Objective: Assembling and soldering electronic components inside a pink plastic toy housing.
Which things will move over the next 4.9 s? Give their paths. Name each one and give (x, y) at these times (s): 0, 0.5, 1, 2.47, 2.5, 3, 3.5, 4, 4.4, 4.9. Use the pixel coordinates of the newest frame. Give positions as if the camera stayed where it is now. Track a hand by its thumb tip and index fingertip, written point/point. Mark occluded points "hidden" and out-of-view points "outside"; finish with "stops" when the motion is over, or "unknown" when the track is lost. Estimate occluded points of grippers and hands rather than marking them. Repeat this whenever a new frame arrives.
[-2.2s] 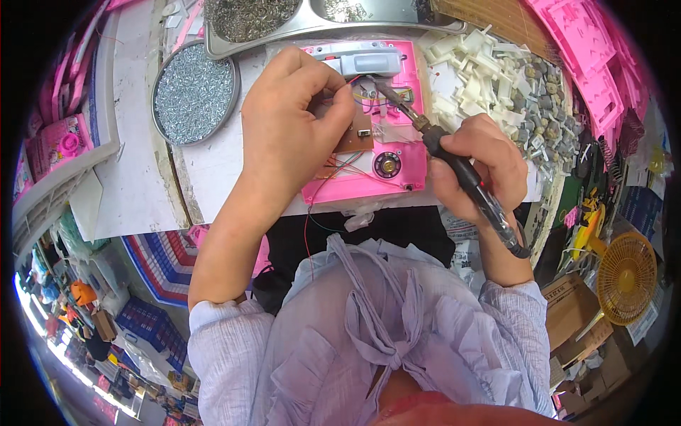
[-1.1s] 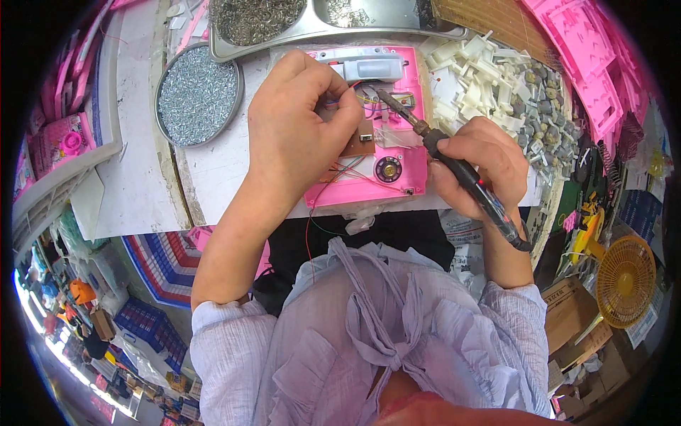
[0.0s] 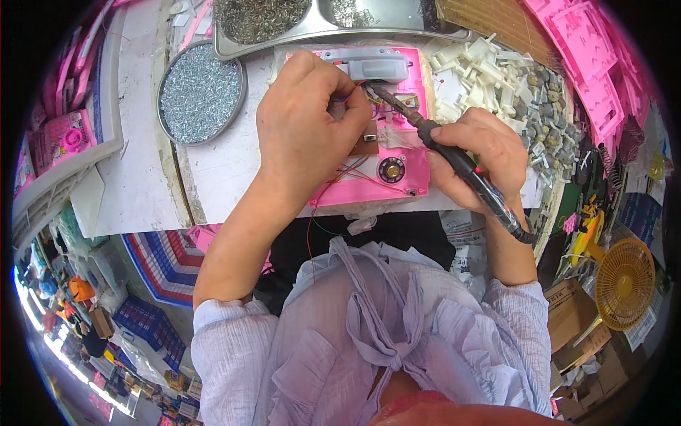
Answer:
black soldering iron: (458, 161) (472, 168) (490, 170) (495, 210) (493, 210) (481, 208) (484, 207) (499, 202) (507, 200) (493, 213)
left hand: (351, 93)/(345, 93) (356, 95)/(343, 96) (362, 106)/(351, 96) (381, 154)/(383, 146) (382, 155)/(382, 146) (375, 155)/(382, 145) (376, 155)/(383, 145) (383, 142)/(394, 128) (376, 148)/(386, 138) (378, 157)/(387, 147)
right hand: (434, 147)/(438, 132) (451, 161)/(462, 141) (466, 159)/(484, 142) (476, 207)/(480, 188) (472, 208)/(475, 190) (458, 205)/(459, 190) (461, 205)/(464, 187) (478, 199)/(483, 179) (493, 199)/(498, 176) (470, 209)/(476, 193)

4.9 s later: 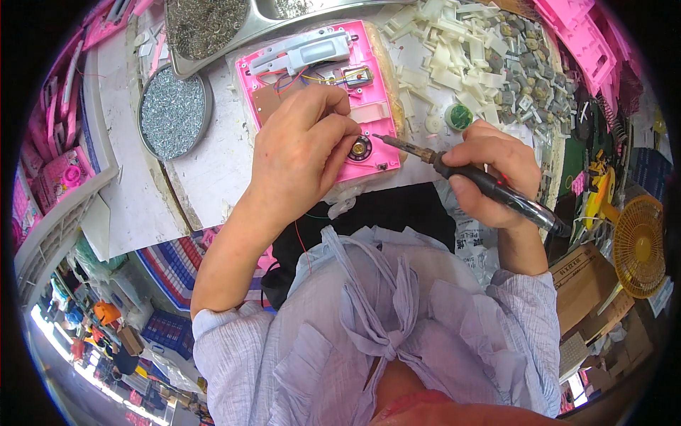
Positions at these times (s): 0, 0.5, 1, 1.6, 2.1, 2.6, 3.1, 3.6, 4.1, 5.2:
black soldering iron: (476, 177) (460, 172) (488, 171) (574, 185) hidden hidden hidden hidden hidden hidden
left hand: (347, 137)/(351, 126) (351, 137)/(349, 126) (348, 135)/(353, 125) (352, 155)/(351, 142) (348, 159)/(343, 129) (331, 152)/(346, 131) (323, 150)/(335, 129) (333, 111)/(340, 88) (335, 102)/(347, 77) (350, 60)/(351, 38)
right hand: (450, 176)/(451, 157) (437, 170)/(435, 150) (466, 168)/(461, 145) (563, 168)/(568, 149) (624, 153)/(623, 153) (492, 141)/(496, 121) (363, 160)/(376, 151) (365, 80)/(391, 77) (369, 77)/(395, 74) outside

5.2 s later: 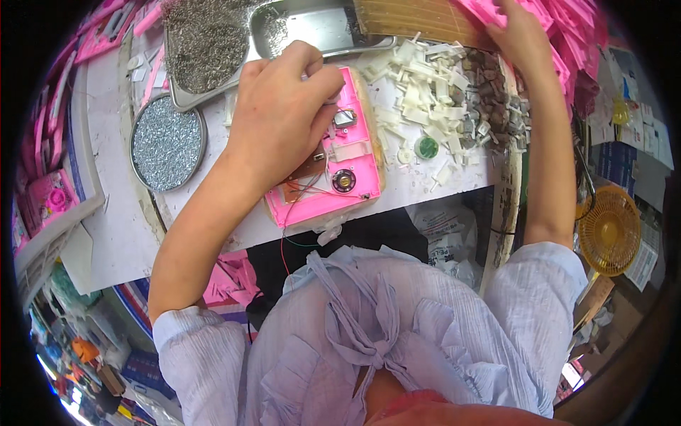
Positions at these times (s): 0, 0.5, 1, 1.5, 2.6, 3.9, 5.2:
pink plastic back cover: hidden hidden (395, 92) (475, 84) (337, 138) (305, 145) (295, 153)
left hand: (331, 105)/(334, 86) (327, 89)/(334, 74) (322, 115)/(318, 72) (357, 179)/(345, 130) (319, 173)/(271, 109) (251, 182)/(210, 143) (249, 129)/(238, 135)
right hand: (490, 18)/(496, 6) (546, 37)/(552, 23) (438, 132)/(450, 65) (524, 136)/(517, 102) (402, 165)/(409, 118) (364, 175)/(343, 138) (268, 52)/(266, 45)

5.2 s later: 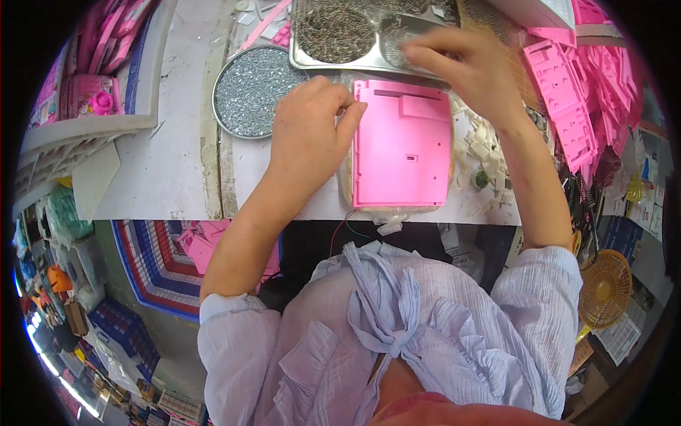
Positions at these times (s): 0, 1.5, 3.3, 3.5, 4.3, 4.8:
gray electric screwdriver: hidden hidden hidden (471, 29) (558, 178) (572, 243)
left hand: (363, 109)/(347, 110) (272, 110)/(267, 108) (264, 84)/(259, 83) (277, 86)/(274, 84) (408, 189)/(412, 181) (386, 161)/(365, 172)
right hand: (409, 55)/(404, 48) (331, 64)/(326, 55) unknown

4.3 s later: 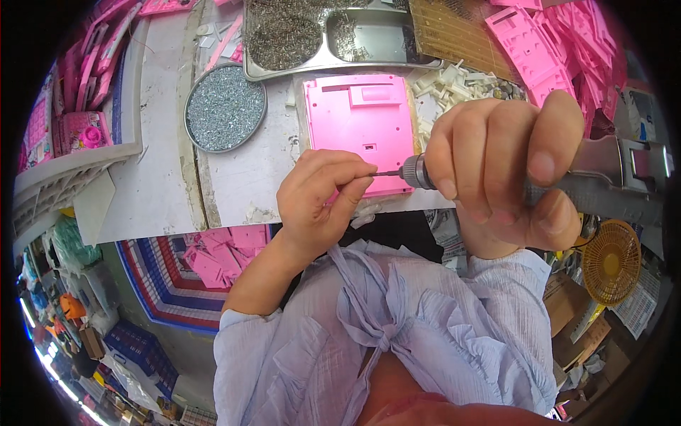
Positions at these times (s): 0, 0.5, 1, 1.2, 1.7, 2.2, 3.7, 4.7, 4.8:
gray electric screwdriver: (502, 128) (547, 207) (517, 244) (534, 201) (522, 155) (497, 43) (495, 139) outside outside
left hand: (366, 178)/(367, 169) (344, 154)/(323, 167) (366, 170)/(353, 169) (366, 170)/(351, 169) (366, 177)/(353, 177) (368, 178)/(354, 177) (361, 186)/(353, 173) (235, 118)/(226, 113) (234, 117)/(227, 114)

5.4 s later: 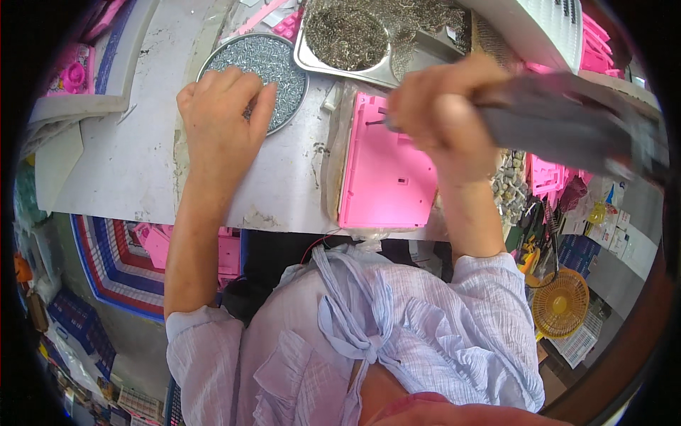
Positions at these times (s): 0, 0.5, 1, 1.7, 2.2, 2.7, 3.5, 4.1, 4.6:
pink toy housing with electronics: (389, 165) (389, 165) (389, 165) (389, 165) (389, 165) (389, 165) (389, 165) (389, 165) (238, 158)
pink plastic back cover: (390, 163) (390, 163) (390, 163) (390, 163) (390, 163) (390, 163) (390, 163) (390, 163) (237, 132)
gray electric screwdriver: (537, 119) (554, 209) (540, 255) (489, 237) (517, 323) (503, 301) (569, 225) (547, 239) (577, 255)
left hand: (272, 89)/(254, 105) (347, 163)/(349, 156) (353, 178)/(354, 175) (255, 78)/(247, 78) (343, 213)/(346, 207) (344, 223)/(373, 202) (392, 183)/(410, 163) (388, 181)/(415, 159) (176, 168)/(135, 155)
right hand: (445, 105)/(450, 109) (540, 222)/(490, 162) (532, 262)/(488, 215) (346, 221)/(366, 212) (496, 352)/(475, 294) (428, 315)/(429, 274) (531, 191)/(529, 179) (490, 217)/(488, 213) (596, 278)/(598, 260)

